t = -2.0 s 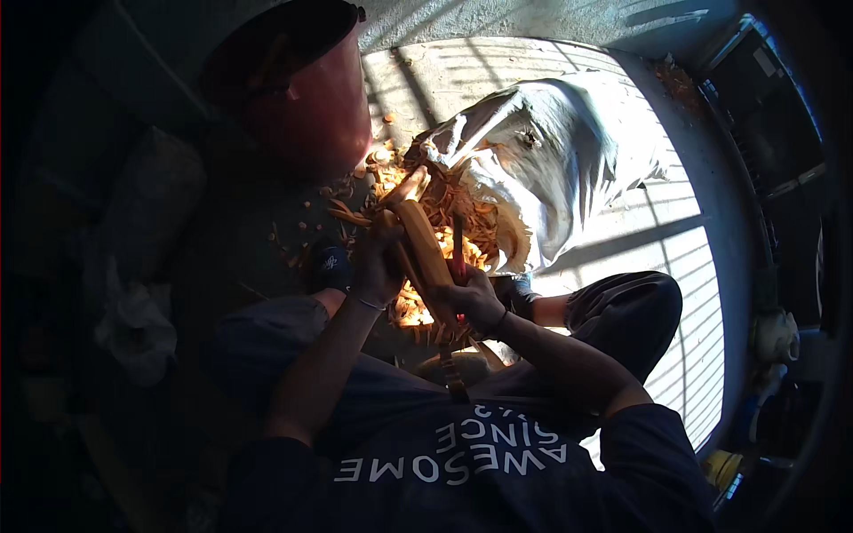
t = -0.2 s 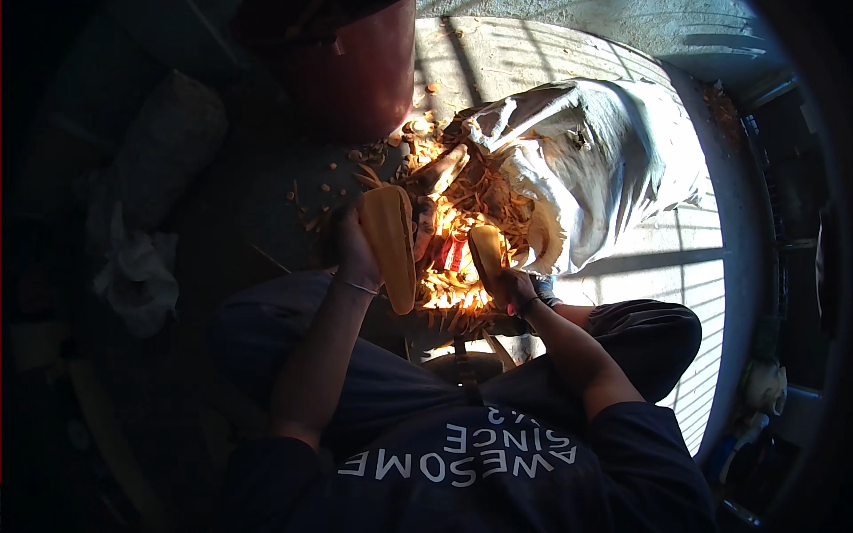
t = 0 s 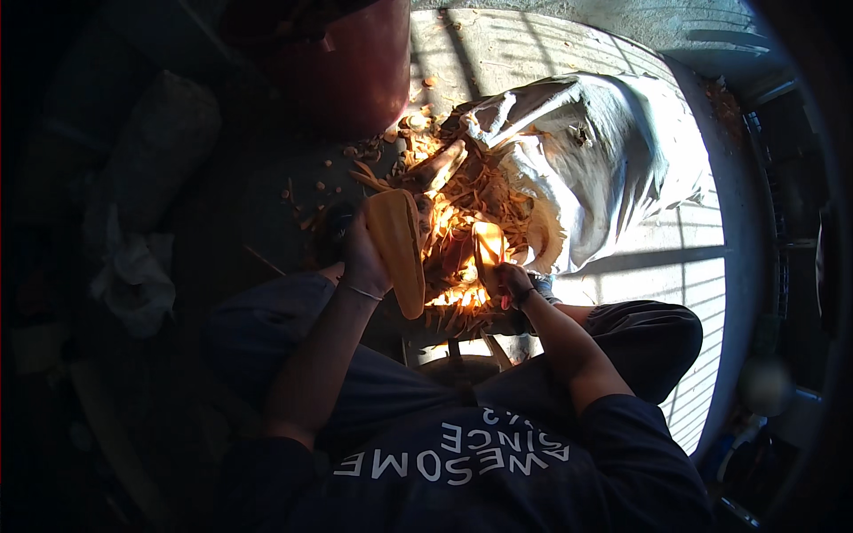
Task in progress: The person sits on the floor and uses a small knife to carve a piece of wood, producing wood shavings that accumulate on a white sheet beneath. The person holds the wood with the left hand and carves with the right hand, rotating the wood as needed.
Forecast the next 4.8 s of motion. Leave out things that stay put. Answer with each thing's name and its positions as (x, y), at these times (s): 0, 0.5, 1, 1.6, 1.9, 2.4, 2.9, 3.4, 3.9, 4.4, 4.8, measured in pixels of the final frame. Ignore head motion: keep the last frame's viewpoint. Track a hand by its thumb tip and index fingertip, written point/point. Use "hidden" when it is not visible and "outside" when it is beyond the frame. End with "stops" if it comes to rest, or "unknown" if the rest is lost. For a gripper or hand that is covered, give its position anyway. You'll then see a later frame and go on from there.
large tapered wooden piece: (399, 249) (394, 257) (383, 240) (395, 258) (419, 271) (425, 279) (420, 283) (413, 276) (419, 279) (408, 273) (417, 279)
smaller wooden piece: (489, 256) (475, 255) (478, 266) (487, 303) stops
small red-handled knife: (505, 285) (494, 279) (455, 272) (482, 215) (491, 225) (488, 235) (481, 240) (451, 271) (475, 235) (444, 273) (474, 234)
left hand: (361, 200)/(399, 198) (367, 210)/(398, 208) (351, 193)/(380, 184) (372, 194)/(416, 202) (405, 214)/(432, 217) (421, 222)/(443, 229) (420, 229)/(442, 232) (408, 212)/(433, 218) (414, 217)/(434, 221) (398, 207)/(424, 212) (408, 214)/(433, 221)
right hand: (490, 278)/(489, 278) (478, 258)/(476, 262) (460, 278)/(458, 272) (487, 219)/(475, 226) (496, 222)/(491, 235) (486, 243)/(489, 243) (483, 251)/(483, 247) (467, 279)/(447, 270) (482, 242)/(475, 236) (456, 279)/(452, 277) (479, 242)/(475, 236)

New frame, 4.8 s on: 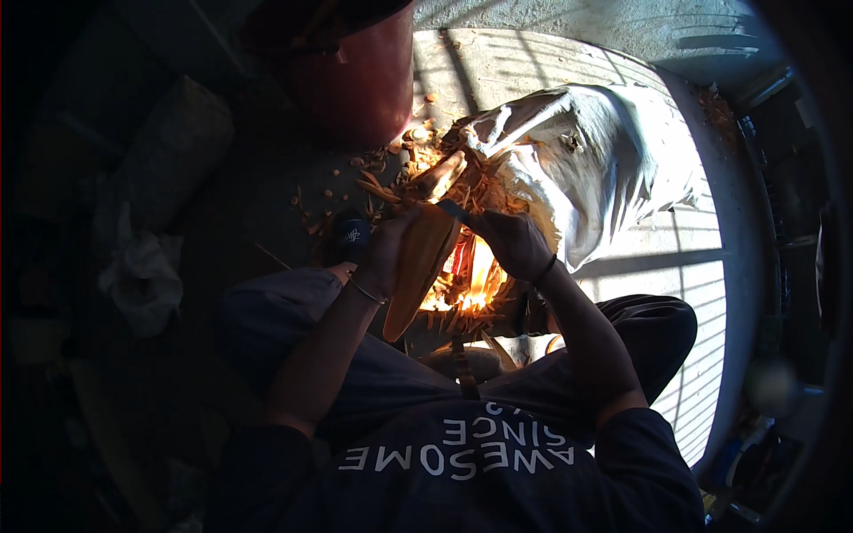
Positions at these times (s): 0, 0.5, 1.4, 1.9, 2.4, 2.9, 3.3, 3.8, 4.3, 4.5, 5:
large tapered wooden piece: (420, 265) (420, 263) (418, 258) (411, 254) (396, 238) (425, 222) (476, 270) (457, 245) stops
small red-handled knife: (472, 221) (469, 225) (453, 245) (435, 281) (427, 313) (504, 246) (540, 221) (502, 239) (508, 229) (511, 231) (508, 239)
left hand: (412, 205)/(435, 212) (412, 202)/(436, 212) (404, 198)/(432, 206) (394, 197)/(422, 204) (370, 187)/(406, 189) (366, 197)/(397, 195) (457, 250)/(486, 263) (435, 231)/(464, 234) stops
right hand: (476, 227)/(473, 225) (473, 235)/(465, 229) (458, 256)/(444, 249) (441, 286)/(441, 288) (437, 317)/(432, 311) (481, 251)/(476, 237) (519, 220)/(511, 206) (494, 217)/(486, 221) (502, 210)/(493, 219) (502, 211)/(495, 221) (497, 216)/(495, 228)

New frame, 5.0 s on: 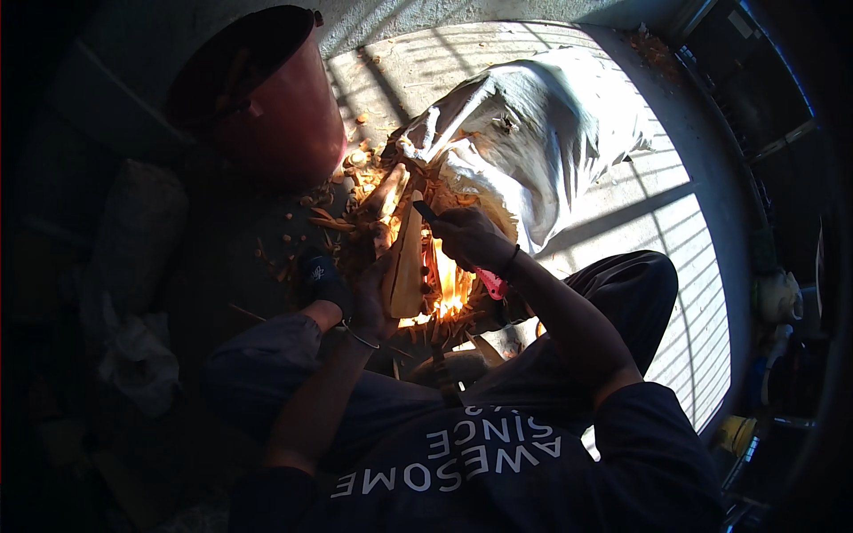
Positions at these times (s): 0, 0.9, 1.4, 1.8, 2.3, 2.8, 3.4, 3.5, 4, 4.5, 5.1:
large tapered wooden piece: (405, 264) (398, 260) (394, 257) (387, 253) (390, 250) (385, 247) (390, 249) (390, 249) (387, 250) (381, 252) (371, 252)
small red-handled knife: (452, 241) (435, 267) (431, 278) (426, 290) (432, 284) (440, 284) (434, 277) (433, 278) (429, 296) (427, 302) (425, 311)
left hand: (381, 255)/(410, 250) (379, 252)/(404, 246) (374, 251)/(389, 243) (364, 244)/(383, 236) (369, 244)/(389, 237) (365, 244)/(381, 236) (367, 242)/(383, 239) (369, 243)/(384, 239) (364, 242)/(375, 230) (357, 245)/(377, 231) (352, 242)/(375, 234)
right hand: (435, 223)/(437, 234) (415, 252)/(416, 259) (413, 285)/(409, 272) (405, 293)/(400, 287) (408, 283)/(404, 276) (413, 278)/(410, 273) (408, 262)/(410, 268) (408, 270)/(406, 269) (404, 288)/(402, 284) (405, 296)/(400, 294) (408, 319)/(400, 306)

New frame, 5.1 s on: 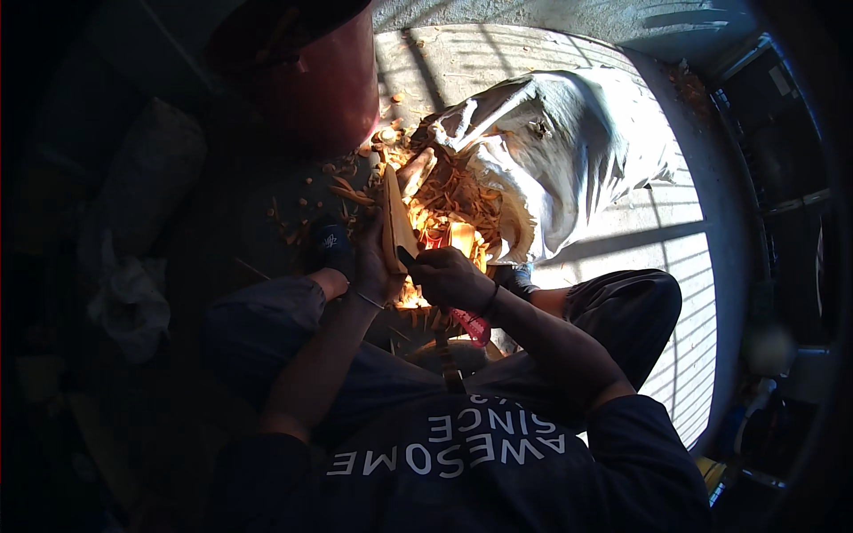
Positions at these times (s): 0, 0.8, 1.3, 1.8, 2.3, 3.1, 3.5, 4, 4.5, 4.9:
large tapered wooden piece: (396, 225) (391, 221) (382, 214) (366, 219) (358, 226) (356, 213) (449, 264) (417, 268) stops
small red-handled knife: (441, 292) (437, 299) (435, 289) (442, 283) (437, 280) (440, 277) (499, 223) (472, 251) (474, 255) (470, 259)
left hand: (378, 212)/(403, 208) (371, 210)/(395, 206) (368, 204)/(391, 202) (329, 196)/(370, 191) (311, 200)/(351, 194) (304, 194)/(342, 177) (348, 208)/(414, 202) (384, 214)/(406, 219) (392, 208)/(408, 216) (390, 204)/(401, 216)
right hand: (422, 297)/(416, 283) (416, 296)/(408, 286) (409, 278)/(403, 272) (425, 282)/(416, 278) (417, 273)/(409, 272) (417, 244)/(406, 242) (466, 215)/(458, 198) (453, 232)/(451, 232) (452, 241)/(433, 212) (451, 245)/(425, 216)

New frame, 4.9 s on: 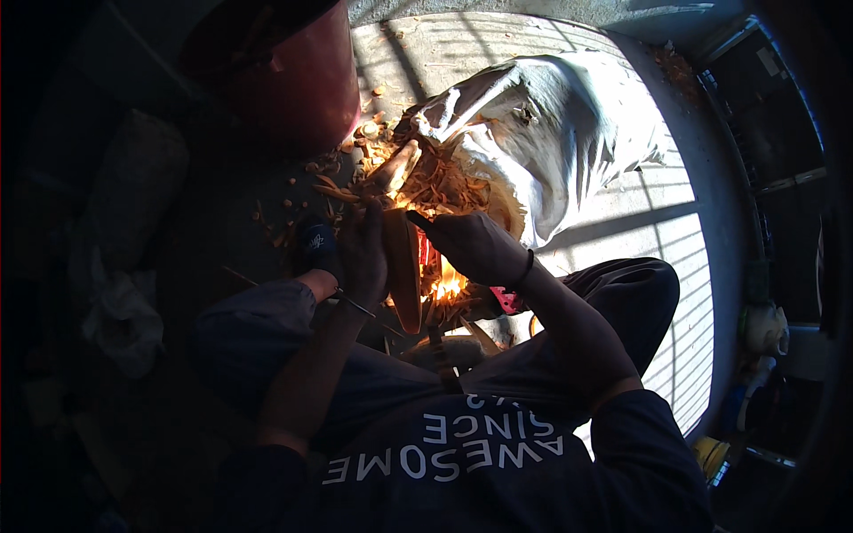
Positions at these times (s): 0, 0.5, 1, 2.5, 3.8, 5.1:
large tapered wooden piece: (401, 266) (399, 265) (394, 260) (370, 239) (403, 262) (386, 254)
small red-handled knife: (458, 256) (456, 262) (452, 269) (441, 289) (451, 251) (459, 237)
left hand: (372, 203)/(384, 214) (368, 206)/(378, 218) (356, 200)/(373, 221) (318, 197)/(327, 186) (384, 208)/(385, 205) (391, 219)/(384, 194)
right hand: (438, 242)/(409, 214) (436, 252)/(407, 223) (429, 265)/(425, 254) (413, 280)/(420, 279) (413, 245)/(423, 229) (429, 230)/(444, 225)

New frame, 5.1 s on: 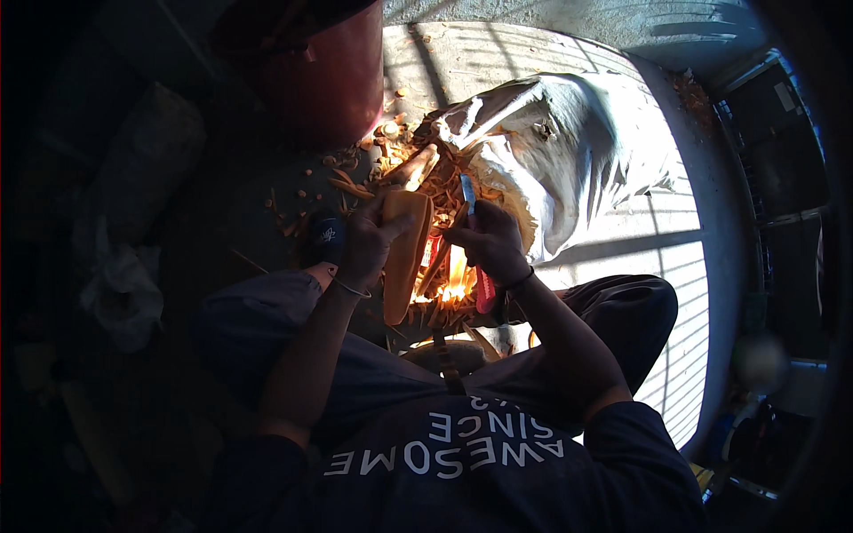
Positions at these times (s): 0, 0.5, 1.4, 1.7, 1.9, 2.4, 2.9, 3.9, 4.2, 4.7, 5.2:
large tapered wooden piece: (404, 252) (385, 241) (385, 214) (387, 218) (385, 217) (388, 220) (385, 221) (392, 225) (394, 225) (383, 222) (396, 236)
small red-handled knife: (477, 243) (475, 249) (460, 247) (454, 246) (451, 248) (445, 248) (442, 248) (444, 252) (443, 255) (443, 249) (445, 245)
left hand: (413, 218)/(407, 193) (374, 192)/(386, 192) (385, 207)/(360, 183) (385, 210)/(357, 183) (383, 209)/(357, 186) (385, 212)/(360, 187) (379, 210)/(352, 188) (388, 213)/(364, 192) (391, 214)/(365, 195) (374, 204)/(351, 187) (389, 212)/(371, 188)
right hand: (449, 233)/(464, 229) (461, 209)/(451, 227) (444, 252)/(440, 240) (439, 254)/(439, 242) (437, 258)/(439, 246) (432, 258)/(436, 246) (435, 260)/(441, 251) (428, 261)/(434, 253) (427, 261)/(432, 254) (447, 258)/(444, 252) (448, 256)/(428, 244)

